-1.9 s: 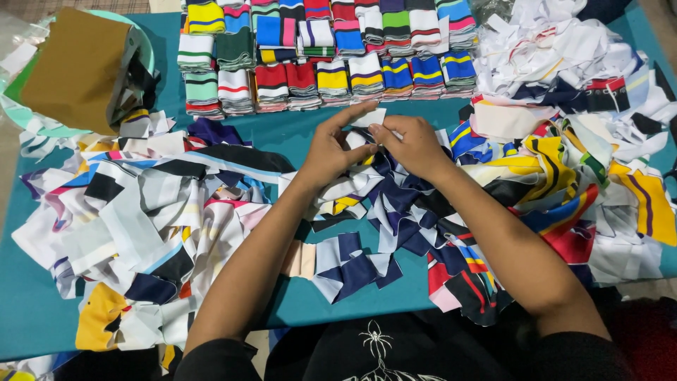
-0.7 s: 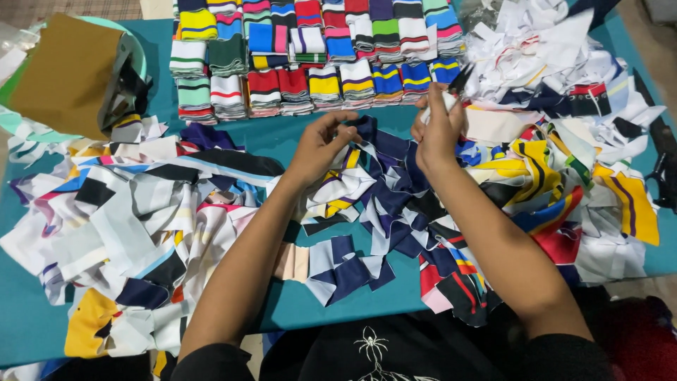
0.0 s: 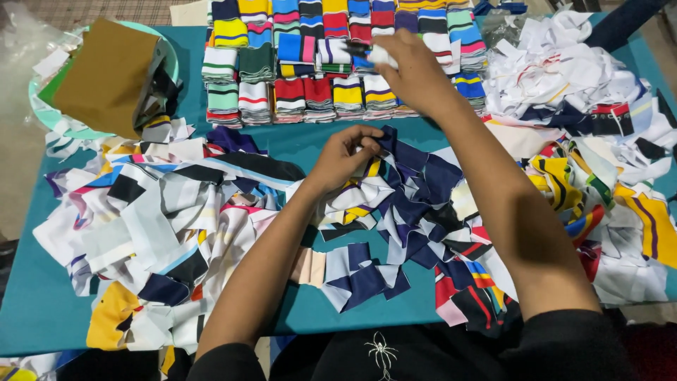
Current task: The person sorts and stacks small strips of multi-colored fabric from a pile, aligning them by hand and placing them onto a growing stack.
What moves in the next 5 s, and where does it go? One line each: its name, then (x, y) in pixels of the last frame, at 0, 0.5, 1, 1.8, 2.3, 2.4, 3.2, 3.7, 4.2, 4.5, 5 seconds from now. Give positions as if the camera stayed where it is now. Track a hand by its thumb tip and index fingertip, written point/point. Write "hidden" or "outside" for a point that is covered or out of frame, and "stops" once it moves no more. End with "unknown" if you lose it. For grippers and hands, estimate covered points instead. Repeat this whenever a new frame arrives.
white fabric strip with yellow and purple stripes: (354, 188) (364, 152) (378, 126) (355, 116) (379, 138) (383, 148) (387, 129) (381, 126) (360, 155) (372, 163) (367, 161)
left hand: (376, 146)/(384, 134) (377, 112)/(372, 85) (374, 121)/(395, 137) (338, 77)/(365, 31) (379, 188)/(384, 206) (388, 158)/(385, 185) (398, 135)/(360, 114) (380, 123)/(379, 113) (370, 97)/(355, 145) (383, 113)/(375, 120) (378, 101)/(373, 114)
right hand: (378, 65)/(371, 38) (374, 79)/(357, 78) (403, 57)/(395, 70) (423, 68)/(365, 130) (427, 59)/(398, 37) (400, 83)/(390, 50) (390, 79)/(375, 67) (395, 79)/(372, 66) (381, 136)/(379, 113) (384, 107)/(377, 113) (384, 93)/(382, 115)

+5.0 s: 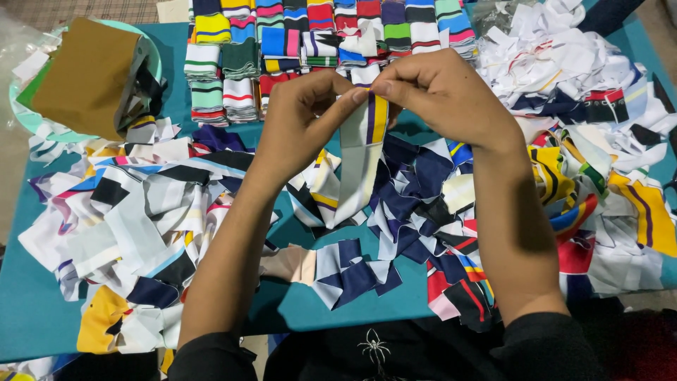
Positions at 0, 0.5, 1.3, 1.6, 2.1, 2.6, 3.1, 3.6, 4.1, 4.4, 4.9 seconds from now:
white fabric strip with yellow and purple stripes: (358, 157) (354, 154) (356, 159) (355, 159) (353, 151) (356, 142) (355, 129) (351, 144) (355, 120) (354, 115) (361, 100)
left hand: (366, 94)/(362, 108) (359, 86)/(350, 112) (366, 96)/(361, 114) (365, 97)/(364, 107) (361, 91)/(357, 109) (363, 96)/(367, 84) (358, 98)/(359, 89) (361, 99)/(364, 95) (356, 94)/(361, 72) (350, 80)/(345, 89) (364, 101)/(362, 77)
right hand: (372, 85)/(372, 108) (371, 88)/(372, 116) (370, 89)/(363, 99) (367, 91)/(364, 99) (366, 98)/(365, 94) (364, 99)/(356, 85) (371, 97)/(355, 73) (389, 81)/(370, 86) (367, 85)/(364, 80) (360, 103)/(346, 79) (365, 93)/(351, 74)

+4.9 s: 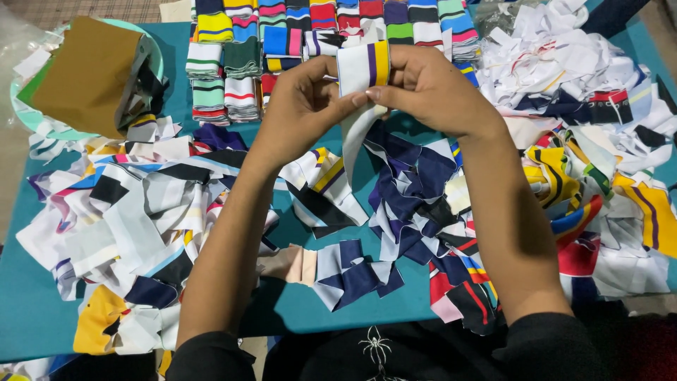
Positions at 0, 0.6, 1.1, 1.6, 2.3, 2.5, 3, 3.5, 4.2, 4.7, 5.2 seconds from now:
white fabric strip with yellow and purple stripes: (362, 101) (353, 116) (361, 110) (397, 99) (365, 112) (366, 113) (370, 112) (364, 133) (359, 106) (362, 117) (344, 106)
left hand: (364, 101)/(363, 77) (339, 79)/(354, 87) (367, 98)/(366, 57) (357, 215)/(372, 203) (360, 87)/(360, 81) (368, 98)/(372, 80) (354, 107)/(365, 97) (365, 108)/(363, 94) (357, 85)/(351, 91) (347, 99)/(359, 93) (346, 74)/(342, 69)
right hand: (365, 93)/(352, 75) (386, 84)/(365, 84) (371, 81)/(369, 73) (438, 15)/outside (372, 91)/(360, 72) (371, 92)/(359, 73) (377, 104)/(373, 84) (388, 81)/(370, 82) (367, 102)/(349, 73) (379, 90)/(373, 83) (368, 64)/(342, 23)

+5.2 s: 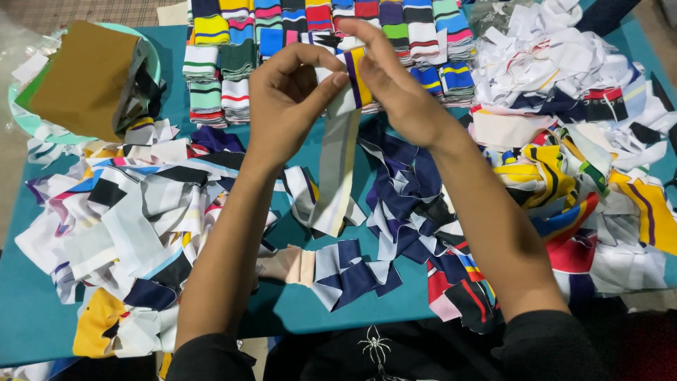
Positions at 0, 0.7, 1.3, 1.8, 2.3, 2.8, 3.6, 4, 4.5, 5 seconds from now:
white fabric strip with yellow and purple stripes: (342, 106) (404, 69) (431, 137) (370, 114) (362, 110) (370, 127) (359, 110) (360, 106) (355, 122) (348, 112)
left hand: (344, 73)/(339, 68) (383, 150)/(395, 144) (380, 273)/(419, 253) (364, 95)/(367, 73) (347, 79)/(346, 66) (331, 88)/(360, 92) (351, 86)/(350, 77) (359, 96)/(359, 70) (353, 89)/(353, 83) (348, 79)/(344, 70)
right hand: (365, 63)/(339, 23) (428, 2)/outside outside (370, 60)/(370, 52) (363, 84)/(356, 67) (376, 81)/(368, 78) (364, 76)/(355, 66) (364, 91)/(350, 63) (378, 69)/(358, 70) (352, 76)/(342, 67)

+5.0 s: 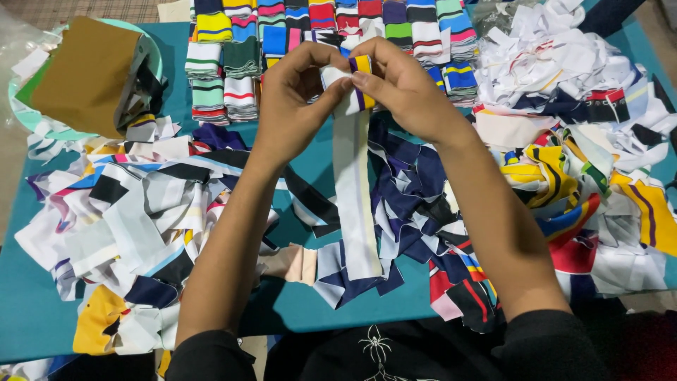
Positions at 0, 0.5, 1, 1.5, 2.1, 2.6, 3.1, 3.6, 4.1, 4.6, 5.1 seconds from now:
white fabric strip with yellow and purple stripes: (350, 111) (352, 95) (361, 107) (357, 106) (354, 83) (363, 92) (359, 100) (354, 77) (363, 106) (359, 91) (354, 72)
left hand: (351, 77)/(347, 69) (349, 81)/(350, 58) (344, 90)/(356, 85) (355, 87)/(355, 80) (348, 81)/(345, 77) (344, 90)/(357, 80) (356, 86)/(357, 78) (347, 82)/(348, 68) (327, 88)/(360, 87) (354, 88)/(353, 54) (356, 91)/(358, 64)
right hand: (355, 74)/(344, 66) (357, 84)/(340, 61) (376, 86)/(364, 73) (368, 79)/(357, 65) (360, 91)/(344, 62) (374, 84)/(365, 71) (365, 85)/(354, 73) (362, 91)/(346, 57) (376, 74)/(365, 76) (365, 79)/(360, 72) (361, 84)/(345, 61)

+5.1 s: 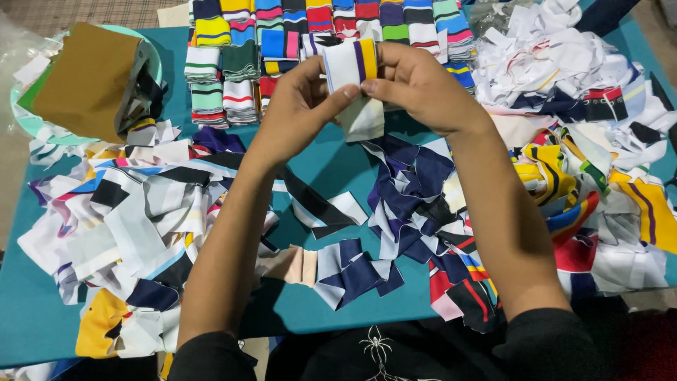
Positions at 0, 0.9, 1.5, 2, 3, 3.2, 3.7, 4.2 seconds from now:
white fabric strip with yellow and purple stripes: (352, 74) (359, 96) (358, 74) (373, 96) (361, 73) (375, 68) (416, 64) (400, 78)
left hand: (355, 92)/(356, 65) (349, 88)/(350, 81) (352, 92)/(354, 79) (348, 97)/(366, 84) (340, 77)/(346, 69) (356, 86)/(358, 79) (383, 151)/(380, 149) (383, 151)/(381, 148)
right hand: (359, 86)/(343, 63) (382, 64)/(361, 59) (363, 92)/(354, 59) (389, 65)/(367, 72) (358, 81)/(353, 61) (373, 68)/(368, 53) (415, 62)/(415, 46) (402, 73)/(400, 60)

